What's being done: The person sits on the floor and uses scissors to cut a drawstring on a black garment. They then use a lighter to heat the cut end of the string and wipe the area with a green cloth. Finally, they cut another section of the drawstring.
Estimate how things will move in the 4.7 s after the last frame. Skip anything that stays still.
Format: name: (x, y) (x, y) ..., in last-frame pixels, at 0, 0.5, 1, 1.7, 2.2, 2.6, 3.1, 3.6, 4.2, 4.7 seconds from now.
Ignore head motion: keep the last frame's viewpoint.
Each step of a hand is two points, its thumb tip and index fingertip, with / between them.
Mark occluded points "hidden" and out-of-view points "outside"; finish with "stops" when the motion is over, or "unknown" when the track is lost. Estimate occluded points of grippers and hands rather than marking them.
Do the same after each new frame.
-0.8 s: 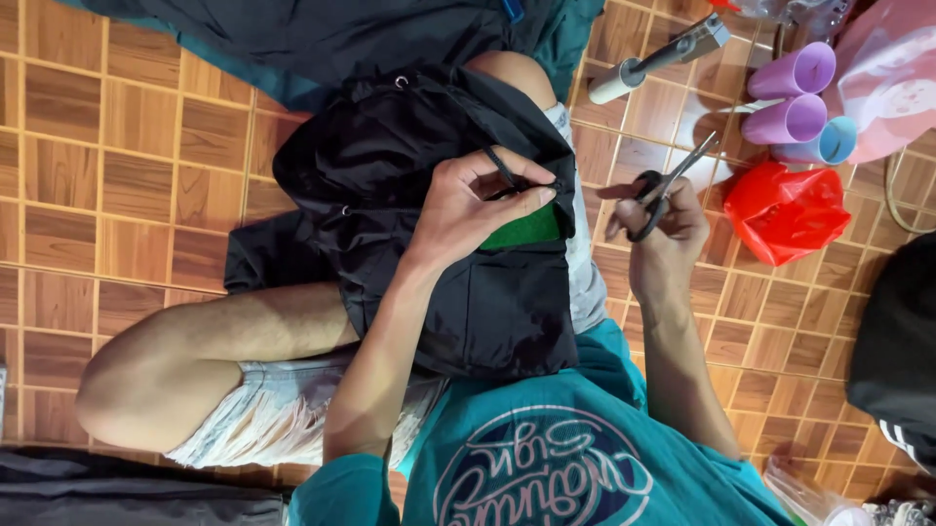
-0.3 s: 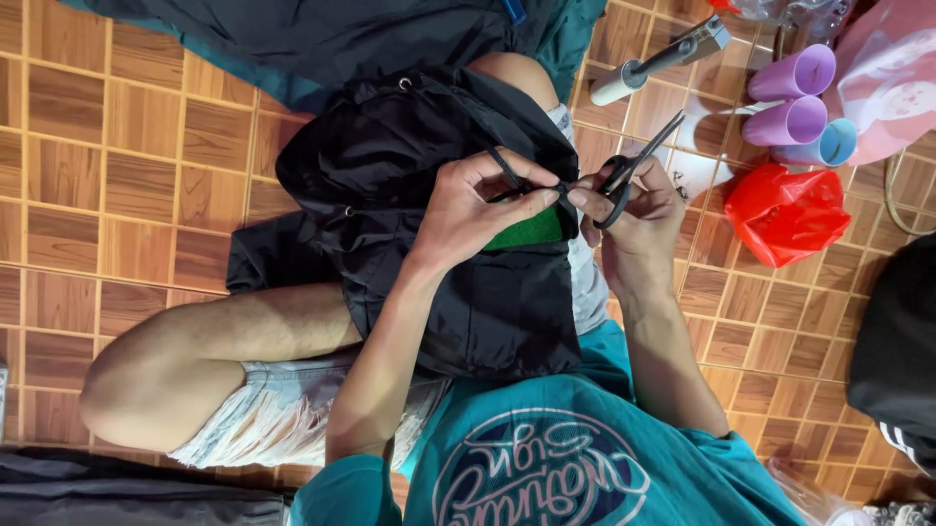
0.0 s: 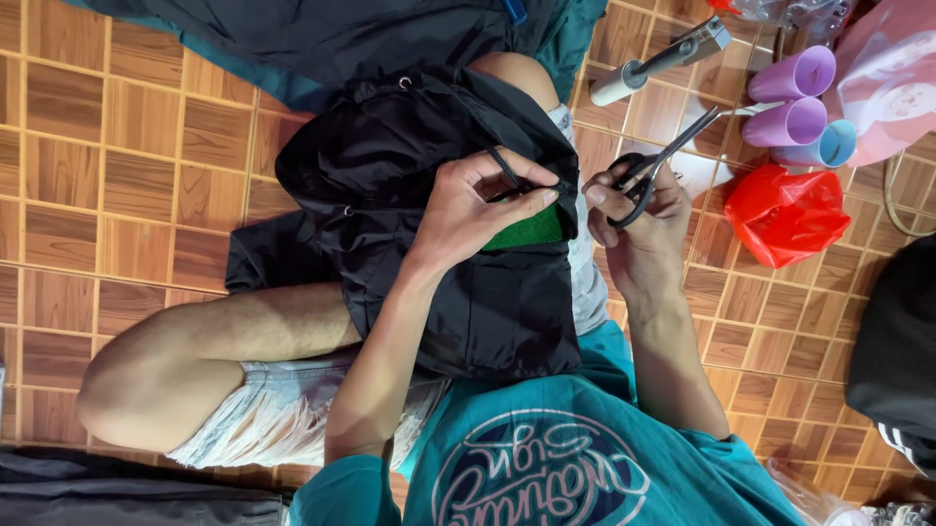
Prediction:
black-handled scissors: (657, 164) (689, 175) (698, 190) (621, 176) (622, 174) (619, 176) (623, 173) (630, 170) (636, 168) (599, 219)
right hand: (590, 186)/(622, 176) (668, 179)/(690, 186) (671, 190)/(698, 200) (568, 190)/(607, 177) (571, 187)/(612, 177) (565, 189)/(608, 176) (571, 189)/(611, 173) (574, 184)/(614, 170) (576, 183)/(617, 170) (567, 236)/(588, 215)

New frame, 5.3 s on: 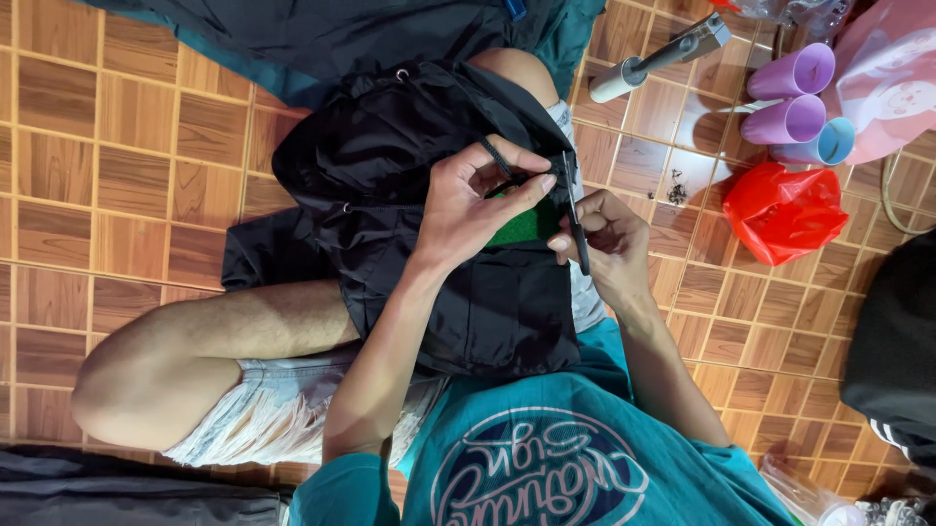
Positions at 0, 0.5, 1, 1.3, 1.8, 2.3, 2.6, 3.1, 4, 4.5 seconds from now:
black-handled scissors: (573, 213) (572, 212) (573, 210) (577, 209) (576, 210) (570, 211) (570, 209) (570, 209) (577, 208) (657, 163)
right hand: (552, 239)/(568, 225) (550, 236)/(565, 222) (548, 230)/(565, 224) (552, 232)/(568, 222) (550, 238)/(571, 218) (540, 240)/(564, 214) (543, 234)/(567, 211) (542, 235)/(566, 212) (550, 226)/(572, 221) (645, 166)/(645, 187)

